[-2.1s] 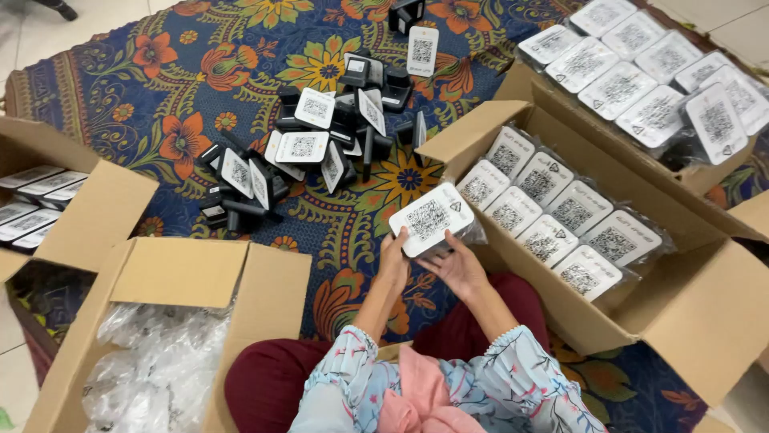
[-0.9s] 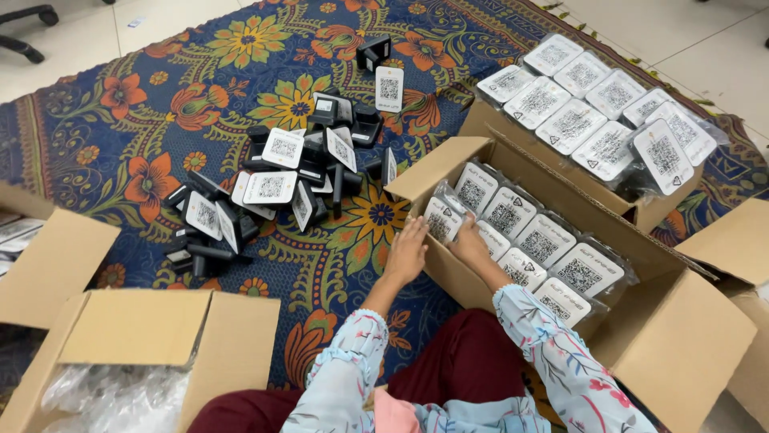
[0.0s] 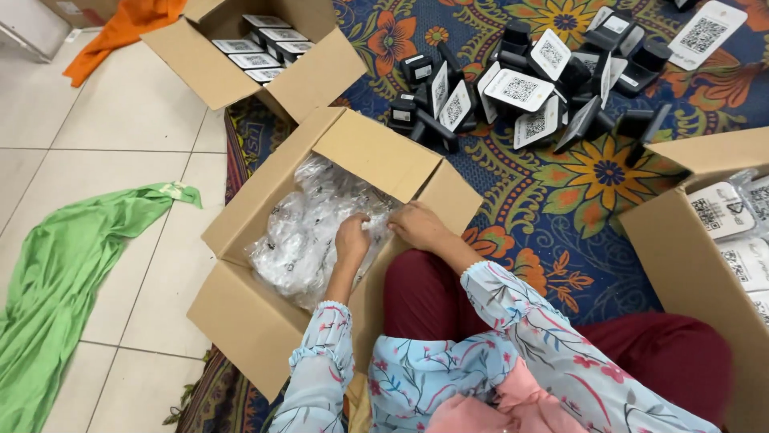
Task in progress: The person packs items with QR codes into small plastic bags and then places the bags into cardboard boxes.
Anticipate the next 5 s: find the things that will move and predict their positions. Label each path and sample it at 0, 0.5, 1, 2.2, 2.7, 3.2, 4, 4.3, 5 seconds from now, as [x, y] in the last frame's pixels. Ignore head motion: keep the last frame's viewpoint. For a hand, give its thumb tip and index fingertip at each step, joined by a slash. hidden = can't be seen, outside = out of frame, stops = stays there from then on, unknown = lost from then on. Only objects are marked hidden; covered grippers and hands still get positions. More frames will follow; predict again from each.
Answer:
small clear plastic bag: hidden hidden [373, 217] [390, 236] [518, 237] [568, 272] [521, 267] [530, 238] [555, 263]
left hand: [361, 232]/[366, 219] [383, 237]/[376, 223] [366, 209]/[370, 207] [357, 253]/[347, 239] [503, 201]/[497, 196] [563, 234]/[558, 232] [599, 237]/[602, 235] [653, 297]/[656, 277] [541, 229]/[549, 220]
right hand: [388, 229]/[389, 227] [399, 231]/[392, 210] [397, 231]/[391, 204] [443, 210]/[444, 213] [544, 216]/[547, 221] [605, 250]/[599, 251] [553, 286]/[552, 274] [540, 279]/[538, 258] [573, 258]/[562, 242]

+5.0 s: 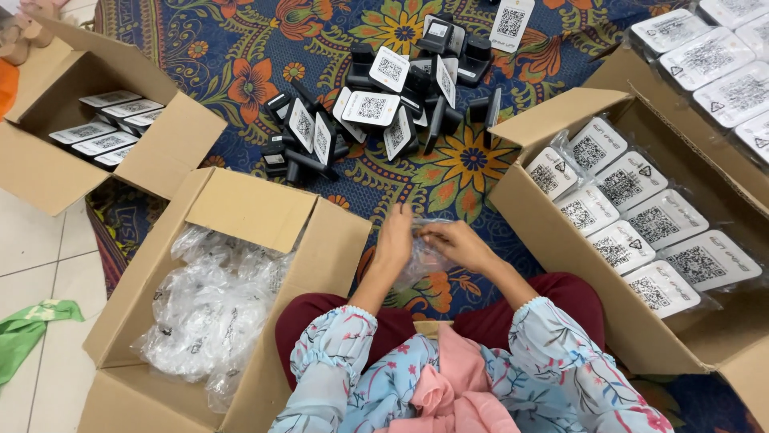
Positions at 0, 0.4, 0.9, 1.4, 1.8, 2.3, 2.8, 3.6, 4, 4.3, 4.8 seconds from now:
QR code stand: [437, 124] [437, 124] [437, 140] [497, 220] [467, 230] [468, 243] [436, 235] [431, 268] [433, 261] [431, 261] [428, 265]
small clear plastic bag: [423, 250] [406, 244] [410, 233] [425, 232] [421, 242] [415, 230] [428, 237] [437, 250] [440, 245] [438, 245] [431, 254]
left hand: [402, 224]/[406, 214] [376, 221]/[383, 221] [385, 217]/[387, 201] [401, 228]/[407, 200] [412, 219]/[442, 187] [431, 251]/[458, 209] [471, 280]/[495, 232] [423, 231]/[416, 209] [406, 215]/[391, 186] [422, 235]/[415, 212] [427, 231]/[423, 222]
right hand: [429, 243]/[418, 231] [427, 173]/[432, 150] [435, 165]/[440, 152] [511, 251]/[514, 238] [499, 254]/[496, 241] [495, 258]/[490, 247] [473, 242]/[464, 236] [479, 242]/[460, 245] [490, 205]/[492, 190] [457, 246]/[475, 217] [436, 228]/[435, 220]

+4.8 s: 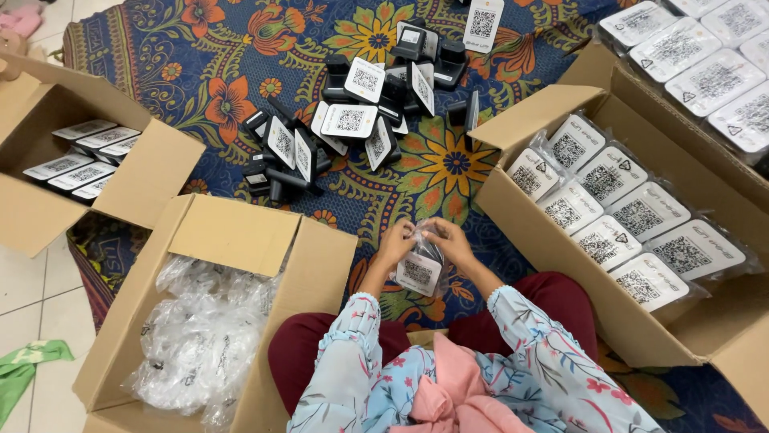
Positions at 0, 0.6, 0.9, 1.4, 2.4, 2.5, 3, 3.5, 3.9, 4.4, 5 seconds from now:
QR code stand: [418, 272] [425, 270] [436, 230] [603, 186] [592, 198] [598, 186] [574, 209] stops
small clear plastic bag: [421, 260] [428, 266] [436, 230] [603, 186] [592, 198] [598, 186] [574, 209] stops
small clear plastic bag: hidden hidden hidden hidden hidden hidden hidden hidden [231, 288] [332, 202] [360, 229]
left hand: [415, 237]/[411, 228] [431, 264]/[433, 246] [418, 223]/[410, 225] [562, 201]/[558, 160] [563, 192]/[574, 173] [552, 188]/[564, 164] [299, 230]/[294, 211] [189, 305]/[173, 282] [213, 260]/[212, 261] [368, 221]/[367, 214] [384, 255]/[390, 229]
right hand: [424, 234]/[422, 227] [436, 231]/[438, 232] [469, 225]/[468, 230] [606, 200]/[625, 163] [594, 209]/[633, 178] [589, 197]/[626, 160] [318, 261]/[313, 247] [275, 299]/[284, 295] [268, 297]/[256, 271] [377, 225]/[375, 204] [418, 213]/[409, 211]

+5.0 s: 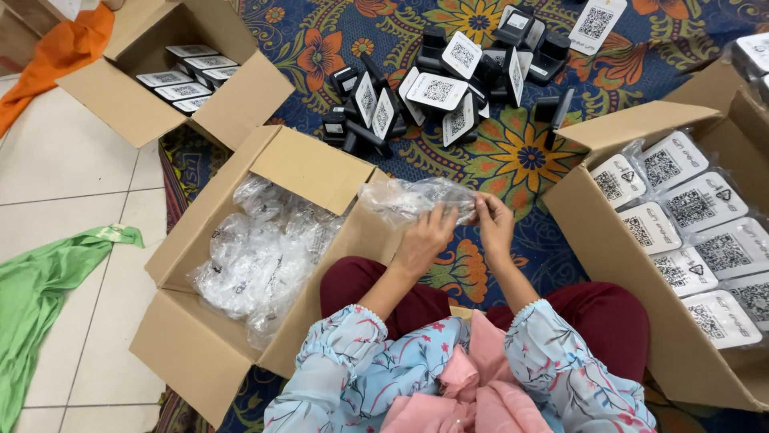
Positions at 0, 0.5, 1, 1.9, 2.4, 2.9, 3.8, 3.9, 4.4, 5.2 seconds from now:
QR code stand: [364, 138] [364, 138] [364, 138] [451, 208] [506, 242] [483, 269] [494, 257] [474, 243] [473, 249] [476, 267]
small clear plastic bag: [417, 200] [425, 215] [406, 191] [425, 234] [436, 250] [441, 215] [464, 205] [465, 209] [489, 247] [485, 249]
left hand: [435, 230]/[448, 205] [415, 202]/[419, 185] [382, 173]/[383, 173] [426, 200]/[430, 198] [436, 220]/[438, 219] [482, 212]/[484, 209] [507, 258]/[529, 241] [527, 267]/[545, 252] [555, 271]/[564, 267] [431, 196]/[433, 181]
right hand: [478, 197]/[469, 193] [467, 206]/[459, 202] [416, 159]/[408, 161] [463, 229]/[478, 218] [517, 273]/[520, 245] [504, 293]/[514, 260] [514, 282]/[534, 263] [507, 284]/[531, 259] [485, 270]/[496, 249] [536, 229]/[548, 202]

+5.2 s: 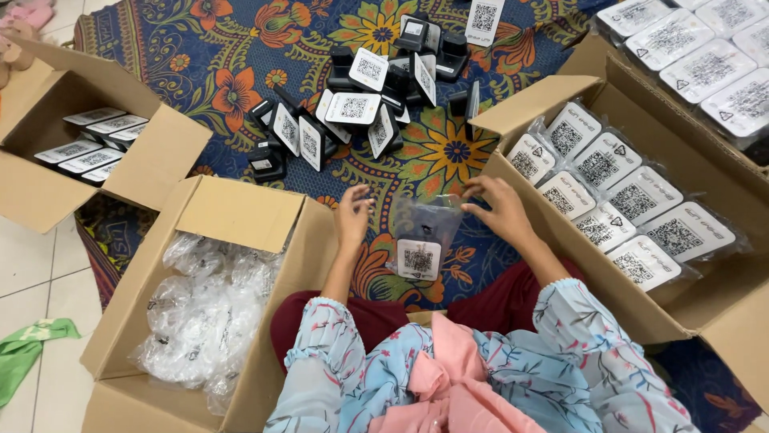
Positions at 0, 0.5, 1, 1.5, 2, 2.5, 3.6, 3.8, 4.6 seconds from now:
QR code stand: [418, 257] [418, 262] [417, 262] [430, 252] [592, 183] [649, 219] [600, 245] stops
small clear plastic bag: [423, 238] [422, 244] [418, 249] [430, 250] [591, 183] [651, 220] [600, 245] stops
left hand: [367, 200]/[365, 186] [412, 221]/[419, 215] [410, 223]/[405, 210] [422, 241]/[420, 223] [545, 191]/[540, 170] [586, 219]/[611, 183] [261, 252]/[256, 241] [238, 285]/[232, 274] [210, 249]/[204, 253]
right hand: [463, 209]/[468, 182] [444, 229]/[439, 223] [421, 225]/[426, 216] [448, 221]/[449, 229] [579, 211]/[581, 189] [638, 242]/[665, 200] [274, 271]/[266, 261] [268, 284]/[269, 280] [268, 278]/[251, 228]

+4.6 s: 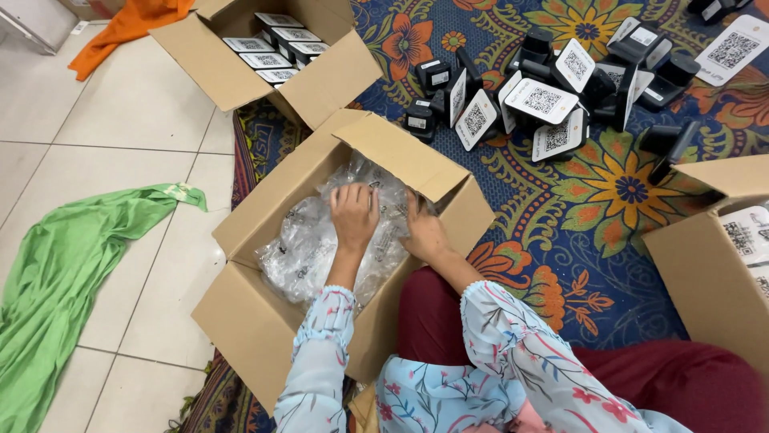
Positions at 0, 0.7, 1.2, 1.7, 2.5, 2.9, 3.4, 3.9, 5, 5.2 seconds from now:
small clear plastic bag: [375, 198] [576, 300] [527, 250] [514, 251] [553, 278] [544, 273] [534, 312] [530, 297] [510, 296] [521, 289]
QR code stand: [541, 100] [541, 100] [541, 100] [541, 100] [541, 100] [541, 100] [541, 100] [541, 100] [596, 274] [606, 290]
left hand: [376, 191]/[369, 192] [570, 251]/[563, 247] [506, 210]/[506, 214] [492, 208]/[497, 212] [547, 246]/[536, 237] [503, 217]/[485, 227] [579, 280]/[562, 263] [546, 274]/[528, 252] [512, 275]/[528, 270] [528, 269]/[546, 259]
right hand: [401, 239]/[412, 186] [612, 256]/[603, 265] [578, 283]/[576, 284] [569, 297]/[525, 300] [599, 281]/[596, 260] [617, 283]/[621, 255] [604, 276]/[590, 251] [595, 264]/[572, 247] [622, 302]/[631, 286] [632, 323]/[631, 302]

